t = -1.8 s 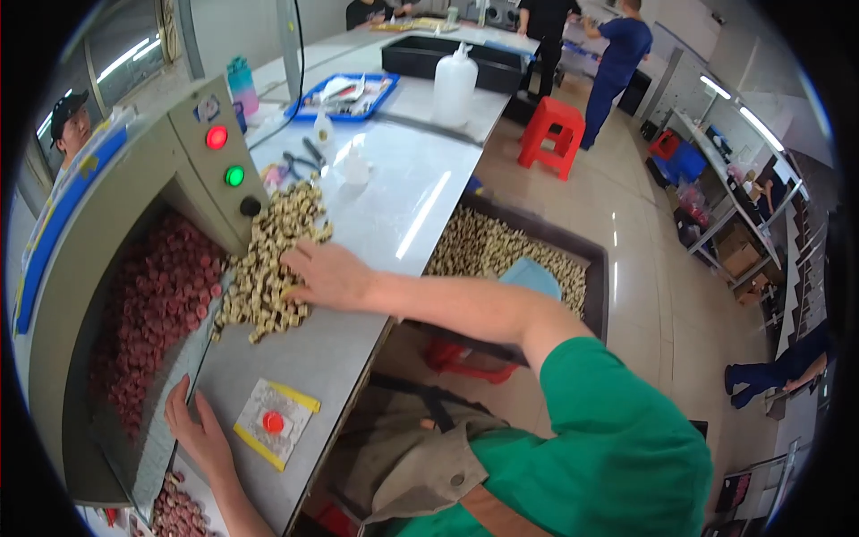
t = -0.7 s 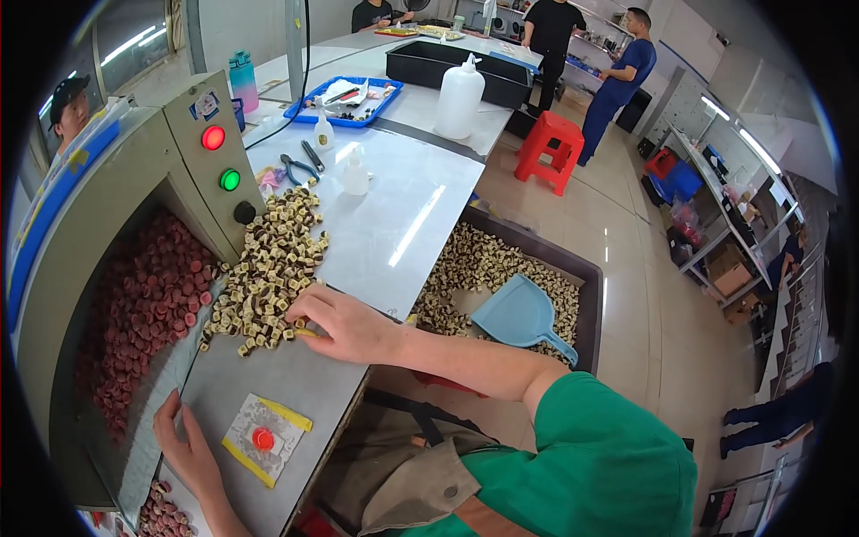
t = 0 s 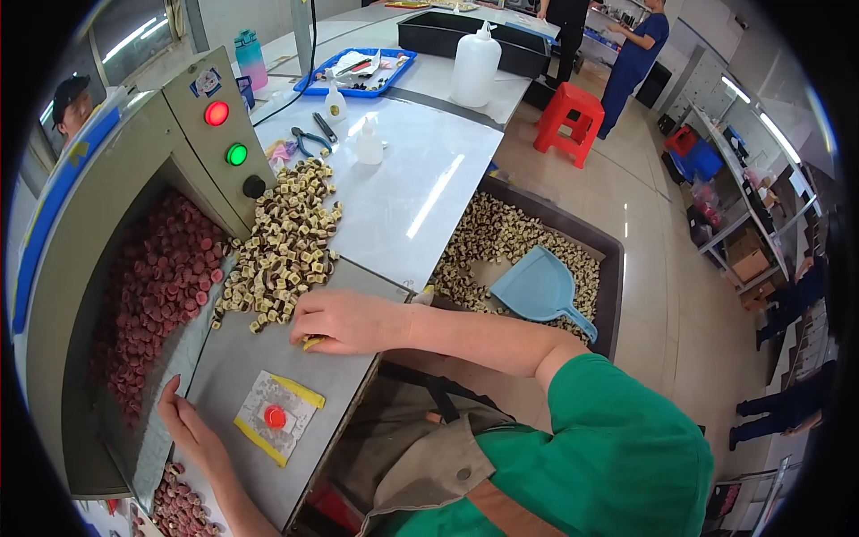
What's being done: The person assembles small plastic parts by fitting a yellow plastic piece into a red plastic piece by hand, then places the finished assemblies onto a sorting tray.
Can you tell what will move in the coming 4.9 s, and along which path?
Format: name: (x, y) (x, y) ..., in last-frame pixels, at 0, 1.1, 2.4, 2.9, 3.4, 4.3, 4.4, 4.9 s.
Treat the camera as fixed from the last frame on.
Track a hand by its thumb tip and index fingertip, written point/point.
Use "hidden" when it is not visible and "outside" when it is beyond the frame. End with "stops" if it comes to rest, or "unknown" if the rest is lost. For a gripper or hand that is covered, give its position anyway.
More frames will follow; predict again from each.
yellow and brown plastic piece: hidden (303, 350) (292, 371) (275, 407) (270, 434) (256, 442) stops
left hand: (177, 404)/(175, 382) (162, 349)/(154, 343) (237, 472)/(234, 443) (237, 474)/(229, 450) (237, 481)/(232, 455) (236, 477)/(234, 451) stops
right hand: (314, 353)/(301, 343) (312, 354)/(285, 333) (306, 371)/(290, 363) (285, 402)/(267, 397) (281, 428)/(262, 429) (269, 439)/(249, 435) (276, 432)/(255, 431) (268, 439)/(250, 431)

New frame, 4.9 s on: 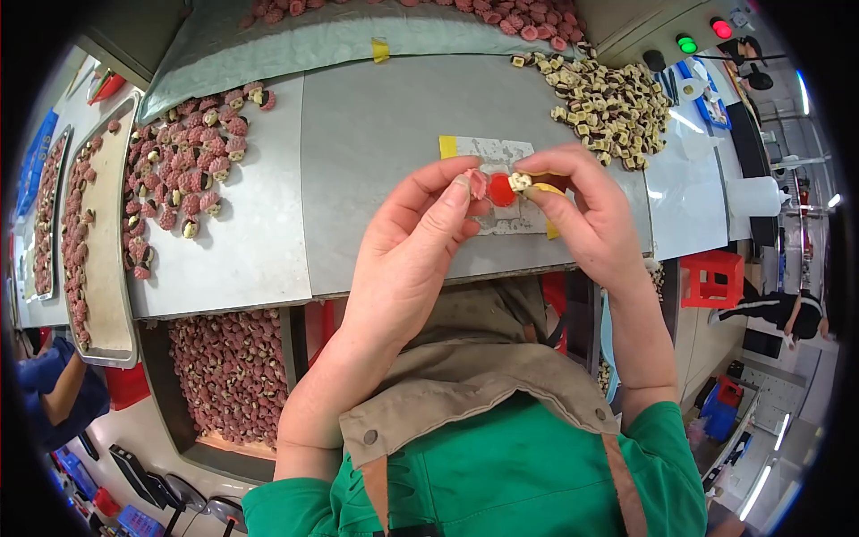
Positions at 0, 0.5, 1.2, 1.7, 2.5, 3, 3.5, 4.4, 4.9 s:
yellow and brown plastic piece: (519, 181) (497, 190) (523, 222) hidden hidden hidden hidden hidden hidden
red plastic cap piece: (476, 184) (483, 187) (513, 218) hidden hidden hidden hidden hidden hidden
yellow and brown plastic piece: hidden hidden hidden hidden (597, 178) (587, 186) (505, 187) (510, 187) (525, 218)
red plastic cap piece: hidden hidden hidden hidden hidden (483, 180) (475, 182) (495, 185) (515, 212)
left hand: (455, 187)/(469, 160) (476, 204)/(477, 169) (524, 234)/(496, 161) (99, 200)/(91, 191) (373, 7)/outside (457, 171)/(476, 148) (452, 187)/(464, 151) (492, 201)/(489, 172) (524, 228)/(489, 153)
right hand: (532, 198)/(526, 168) (503, 216)/(502, 180) (515, 236)/(520, 202) (578, 120)/(568, 100) (605, 200)/(605, 173) (601, 196)/(595, 178) (529, 199)/(515, 177) (518, 206)/(512, 176) (512, 233)/(520, 199)

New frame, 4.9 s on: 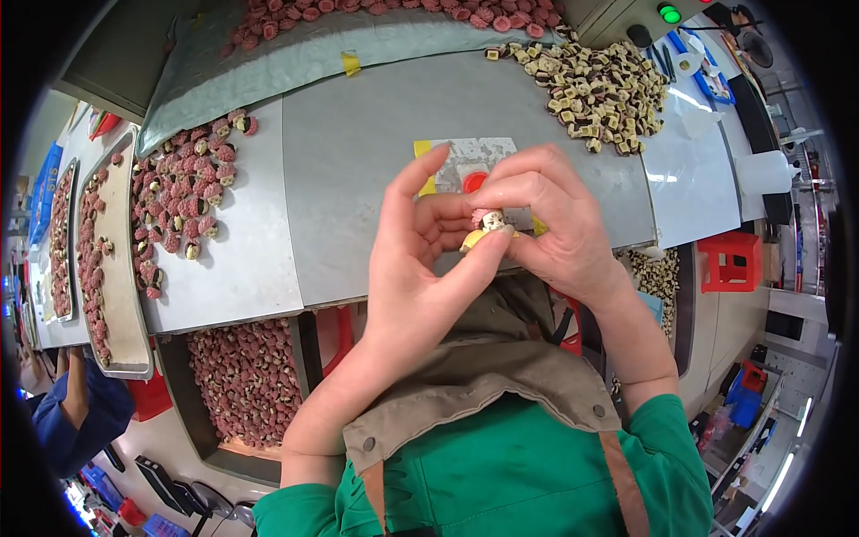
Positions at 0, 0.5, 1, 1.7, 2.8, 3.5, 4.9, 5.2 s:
yellow and brown plastic piece: (493, 55) (493, 55) (493, 55) (493, 55) (559, 152) (485, 193) (493, 215) (498, 223)
red plastic cap piece: hidden hidden hidden hidden (434, 195) (426, 189) (477, 214) (491, 217)
left hand: (489, 232)/(450, 158) (229, 170)/(223, 142) (187, 103)/(182, 78) (351, 27)/(338, 26) (435, 209)/(438, 163) (412, 198)/(424, 163) (469, 215)/(447, 163) (502, 236)/(468, 169)
right hand: (482, 238)/(483, 203) (523, 142)/(517, 112) (509, 71)/(505, 55) (593, 171)/(583, 140) (572, 165)/(565, 145) (500, 203)/(480, 183) (476, 231)/(480, 189) (492, 227)/(498, 204)

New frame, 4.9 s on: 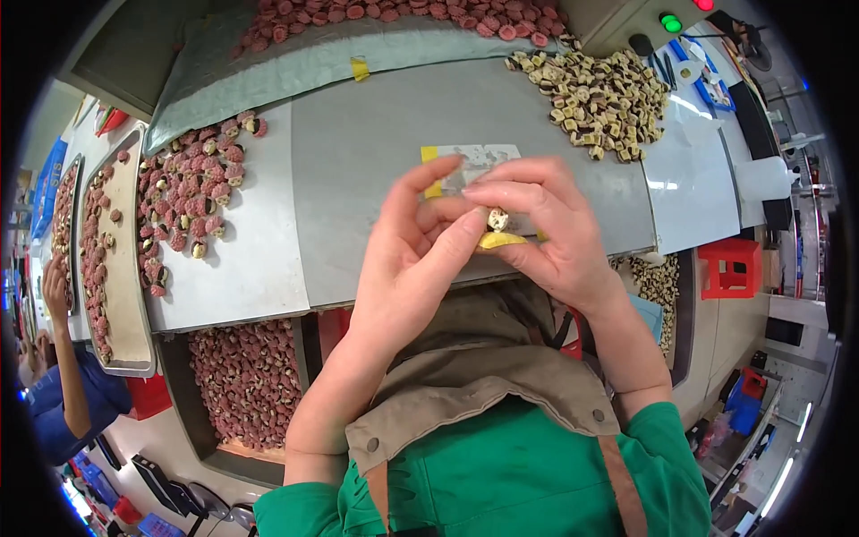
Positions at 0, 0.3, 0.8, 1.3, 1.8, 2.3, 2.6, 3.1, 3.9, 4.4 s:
yellow and brown plastic piece: hidden hidden hidden hidden (575, 185) (568, 191) (563, 194) (487, 194) (489, 191) (485, 199)
red plastic cap piece: hidden hidden hidden hidden hidden (433, 184) (459, 188) (451, 189) (466, 195) (472, 195)
left hand: (477, 217)/(456, 167) (508, 239)/(475, 173) (261, 189)/(251, 156) (174, 126)/(166, 105) (386, 21)/(372, 16) (408, 180)/(431, 152) (435, 187)/(455, 158) (430, 197)/(442, 158) (439, 195)/(460, 172) (463, 206)/(472, 181)
right hand: (483, 233)/(488, 192) (498, 230)/(504, 207) (556, 209)/(568, 172) (609, 166)/(612, 150) (576, 198)/(577, 179) (583, 204)/(574, 180) (582, 206)/(573, 186) (509, 207)/(494, 186) (505, 203)/(496, 172) (489, 218)/(491, 188)

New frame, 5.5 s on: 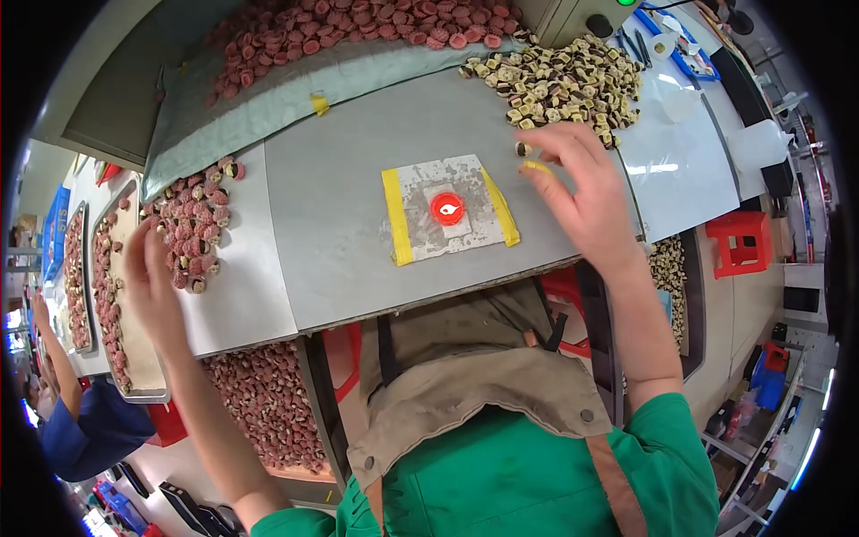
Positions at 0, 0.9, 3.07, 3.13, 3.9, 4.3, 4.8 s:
yellow and brown plastic piece: (523, 148) (528, 161) (527, 168) (509, 175) (445, 214) (447, 209) (441, 219)
red plastic cap piece: hidden hidden (353, 248) (369, 229) (380, 225) (378, 232) (402, 231)
left hand: (156, 240)/(154, 226) (316, 54)/(298, 57) (323, 277)/(363, 233) (341, 236)/(374, 194) (355, 236)/(370, 194) (344, 236)/(367, 199) (372, 237)/(395, 204)
right hand: (522, 181)/(522, 146) (546, 158)/(538, 151) (537, 180)/(523, 163) (522, 188)/(507, 168) (458, 221)/(437, 205) (461, 221)/(440, 204) (445, 237)/(427, 210)

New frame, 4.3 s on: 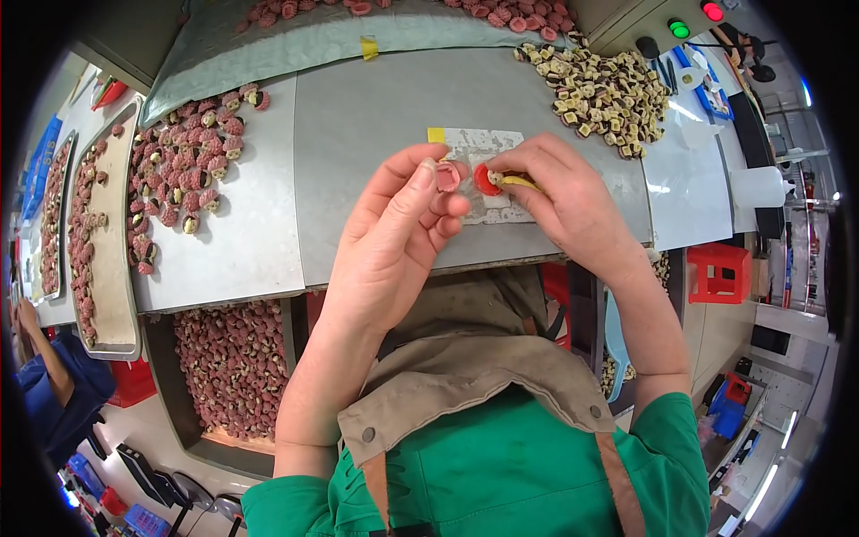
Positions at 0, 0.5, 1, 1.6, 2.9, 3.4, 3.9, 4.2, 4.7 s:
yellow and brown plastic piece: (495, 176) (505, 181) (498, 178) (525, 217) hidden hidden hidden hidden hidden
red plastic cap piece: (447, 177) (476, 181) (485, 180) (516, 210) hidden hidden hidden hidden hidden
yellow and brown plastic piece: hidden hidden hidden hidden (582, 167) (581, 167) (571, 171) (511, 177) (490, 177)
red plastic cap piece: hidden hidden hidden hidden hidden (415, 151) (477, 186) (465, 178) (456, 180)
left hand: (413, 173)/(436, 142) (448, 179)/(469, 154) (477, 196)/(476, 166) (528, 236)/(497, 164) (357, 9)/(345, 4) (410, 149)/(419, 131) (472, 196)/(478, 163) (451, 193)/(462, 153) (433, 182)/(449, 149)
right hand: (518, 188)/(504, 166) (522, 195)/(513, 165) (497, 203)/(496, 173) (503, 225)/(517, 191) (585, 174)/(590, 157) (585, 186)/(586, 154) (586, 180)/(578, 162) (538, 189)/(525, 165) (511, 188)/(497, 166)

